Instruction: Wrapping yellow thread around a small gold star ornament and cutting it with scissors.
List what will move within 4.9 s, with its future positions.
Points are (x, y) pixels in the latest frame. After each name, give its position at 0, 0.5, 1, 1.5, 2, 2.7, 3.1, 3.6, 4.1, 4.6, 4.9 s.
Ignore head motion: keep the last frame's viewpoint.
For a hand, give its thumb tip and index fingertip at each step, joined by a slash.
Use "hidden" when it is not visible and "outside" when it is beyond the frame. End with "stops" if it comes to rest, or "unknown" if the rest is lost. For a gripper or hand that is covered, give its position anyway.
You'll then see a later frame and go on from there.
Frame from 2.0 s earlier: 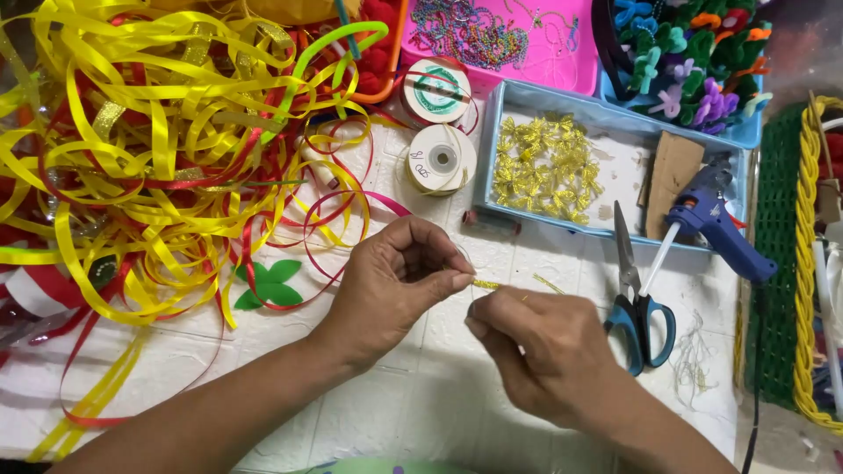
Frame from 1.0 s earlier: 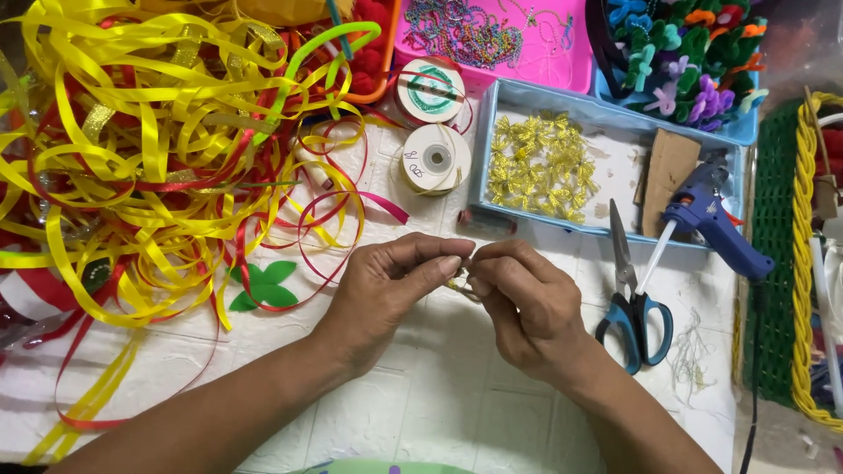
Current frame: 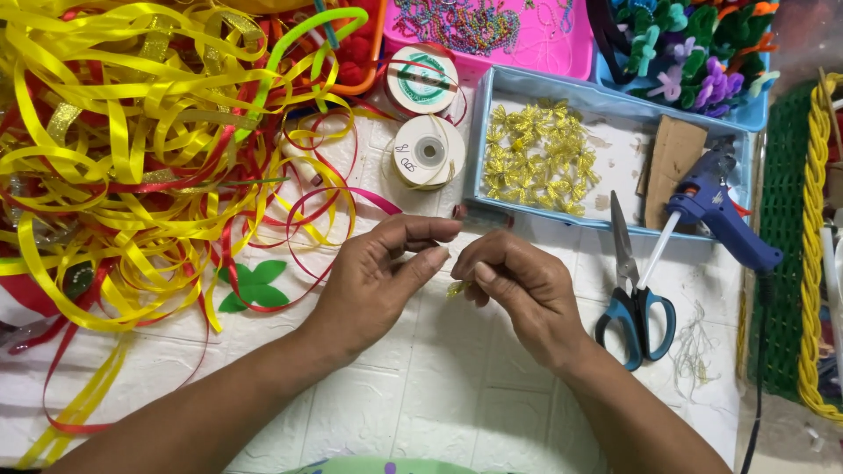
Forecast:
small gold ribbon bow with thread: (457, 288) (457, 282) (461, 278) (460, 289) (451, 289) (454, 308) (447, 305) (447, 323) (444, 310) (454, 313) (462, 304)
left hand: (444, 255)/(457, 230) (470, 313)/(438, 254) (451, 294)/(444, 296) (454, 279)/(451, 284) (450, 258)/(453, 276) (461, 294)/(468, 277) (455, 289)/(467, 276) (462, 308)/(472, 298) (457, 292)/(461, 282) (463, 292)/(459, 285) (460, 284)/(460, 278)
right hand: (479, 267)/(464, 279) (479, 265)/(467, 278) (485, 259)/(472, 272) (487, 269)/(471, 282) (491, 261)/(475, 277) (494, 258)/(480, 277) (502, 262)/(492, 281) (485, 249)/(465, 238) (470, 279)/(475, 281) (480, 277)/(476, 287) (476, 274)/(477, 285)

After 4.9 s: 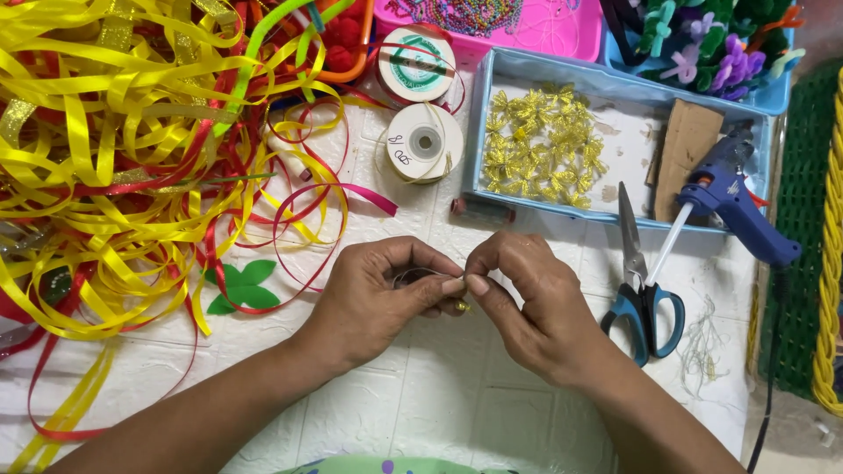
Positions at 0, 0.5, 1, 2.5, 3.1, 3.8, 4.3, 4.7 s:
small gold ribbon bow with thread: (460, 305) (459, 286) (459, 282) (455, 310) (455, 286) (448, 273) (451, 279) (459, 285)
left hand: (458, 284)/(458, 276) (444, 263)/(442, 257) (444, 273)/(447, 266) (447, 302)/(471, 295) (429, 272)/(447, 265) (430, 258)/(435, 235) (436, 263)/(441, 240) (440, 270)/(446, 249)
right hand: (474, 275)/(475, 286) (483, 279)/(450, 271) (481, 275)/(458, 261) (473, 289)/(470, 291) (482, 284)/(473, 296) (500, 260)/(489, 269) (499, 259)/(488, 237) (491, 266)/(482, 282)

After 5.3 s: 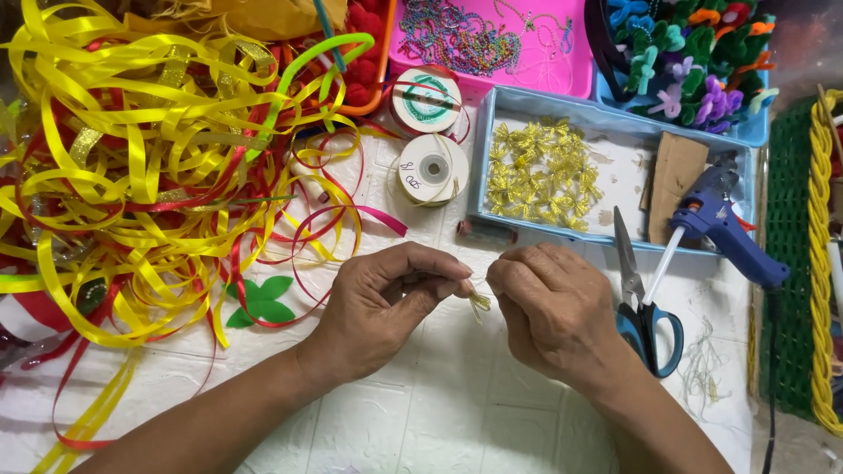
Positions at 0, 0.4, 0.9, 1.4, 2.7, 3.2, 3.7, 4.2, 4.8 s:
small gold ribbon bow with thread: (477, 299) (466, 305) (468, 305) (466, 298) (468, 291) (457, 287) (458, 287) (453, 269) (466, 279)
left hand: (454, 286)/(463, 273) (443, 284)/(456, 267) (449, 287)/(462, 267) (446, 276)/(450, 251) (448, 287)/(462, 235) (460, 322)/(435, 274) (441, 277)/(445, 292) (434, 254)/(443, 276) (448, 284)/(450, 307)
right hand: (502, 269)/(497, 281) (532, 256)/(526, 240) (482, 292)/(480, 272) (487, 291)/(477, 297) (471, 293)/(473, 310) (474, 289)/(466, 291) (479, 290)/(462, 291) (490, 288)/(479, 299) (499, 269)/(481, 279)

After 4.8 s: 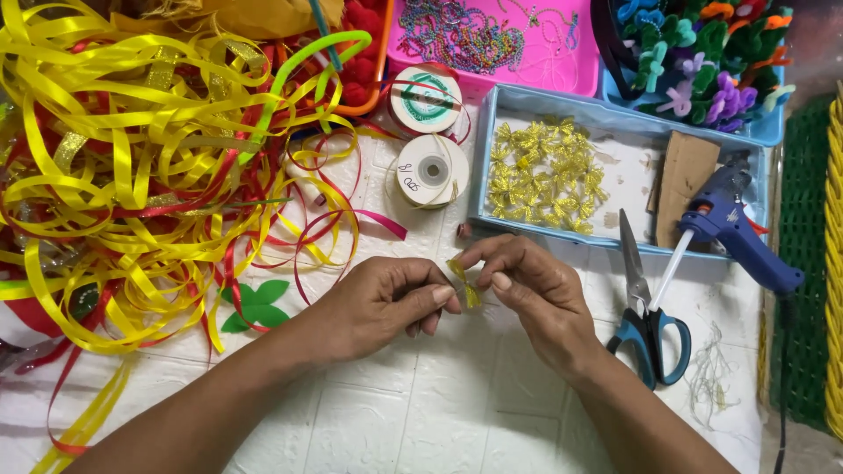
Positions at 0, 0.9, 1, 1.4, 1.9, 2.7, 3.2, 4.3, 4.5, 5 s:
small gold ribbon bow with thread: (465, 284) (448, 340) (449, 327) (449, 317) (442, 322) (466, 332) (451, 354) (468, 328) (464, 331) (454, 284)
left hand: (446, 289)/(449, 312) (438, 287)/(430, 318) (436, 287)/(450, 297) (432, 270)/(459, 282) (447, 292)/(459, 270) (458, 314)/(470, 301) (466, 330)/(460, 336) (454, 315)/(458, 311) (456, 317)/(461, 312) (455, 296)/(450, 286)
right hand: (499, 274)/(481, 284) (486, 332)/(467, 345) (488, 326)/(472, 332) (493, 335)/(470, 328) (486, 321)/(469, 316) (491, 307)/(482, 299) (474, 308)/(455, 299) (482, 299)/(482, 263) (471, 293)/(460, 290) (470, 306)/(471, 314)

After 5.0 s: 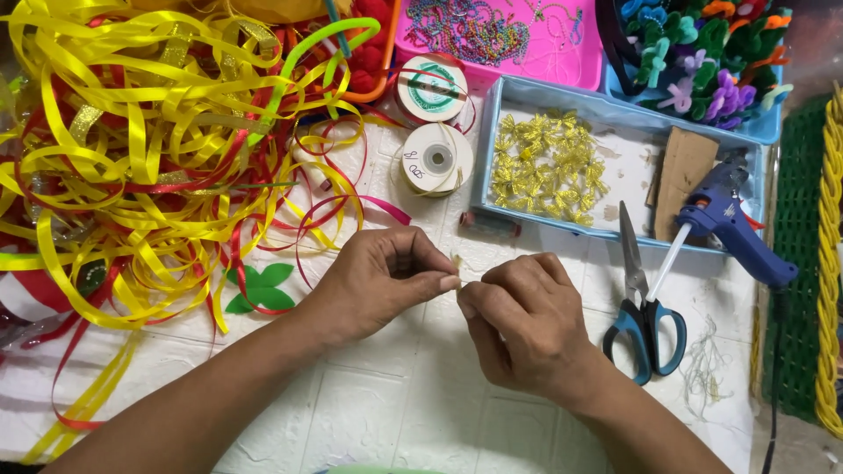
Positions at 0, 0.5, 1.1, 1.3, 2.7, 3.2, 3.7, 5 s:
small gold ribbon bow with thread: (456, 270) (467, 290) (454, 292) (453, 286) (466, 295) (466, 300) (470, 298) (475, 305)
left hand: (456, 282)/(451, 273) (441, 286)/(456, 281) (450, 276)/(457, 282) (447, 270)/(456, 273) (450, 275)/(457, 286) (453, 280)/(460, 286) (449, 281)/(459, 289) (466, 293)/(466, 283)
right hand: (472, 291)/(472, 298) (472, 281)/(456, 259) (468, 285)/(462, 288) (470, 285)/(466, 285) (482, 266)/(476, 278) (467, 284)/(464, 288) (509, 255)/(494, 237) (493, 280)/(482, 296)

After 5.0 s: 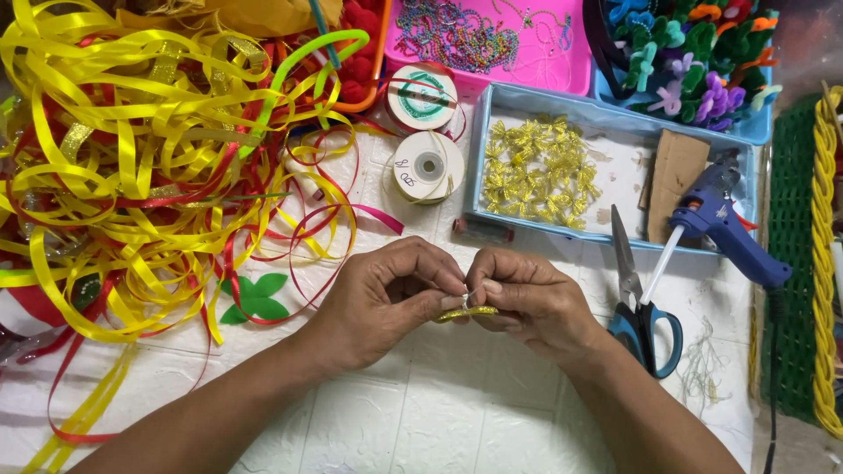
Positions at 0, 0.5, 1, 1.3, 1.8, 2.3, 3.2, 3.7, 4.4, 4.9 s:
small gold ribbon bow with thread: (468, 312) (466, 296) (456, 312) (450, 309) (456, 309) (463, 318) (444, 348) (447, 325) (460, 325) (463, 319)
left hand: (458, 300)/(458, 290) (453, 301)/(457, 295) (443, 295)/(443, 291) (443, 283)/(440, 280) (445, 284)/(444, 280) (449, 295)/(446, 291) (462, 328)/(466, 315) (457, 287)/(460, 282) (463, 290)/(465, 277) (462, 294)/(463, 284)
right hand: (485, 287)/(475, 303) (486, 281)/(480, 292) (500, 265)/(497, 270) (520, 248)/(497, 250) (465, 286)/(448, 298) (483, 289)/(477, 308) (472, 281)/(465, 294) (479, 290)/(459, 276) (472, 280)/(464, 288) (488, 283)/(482, 292)

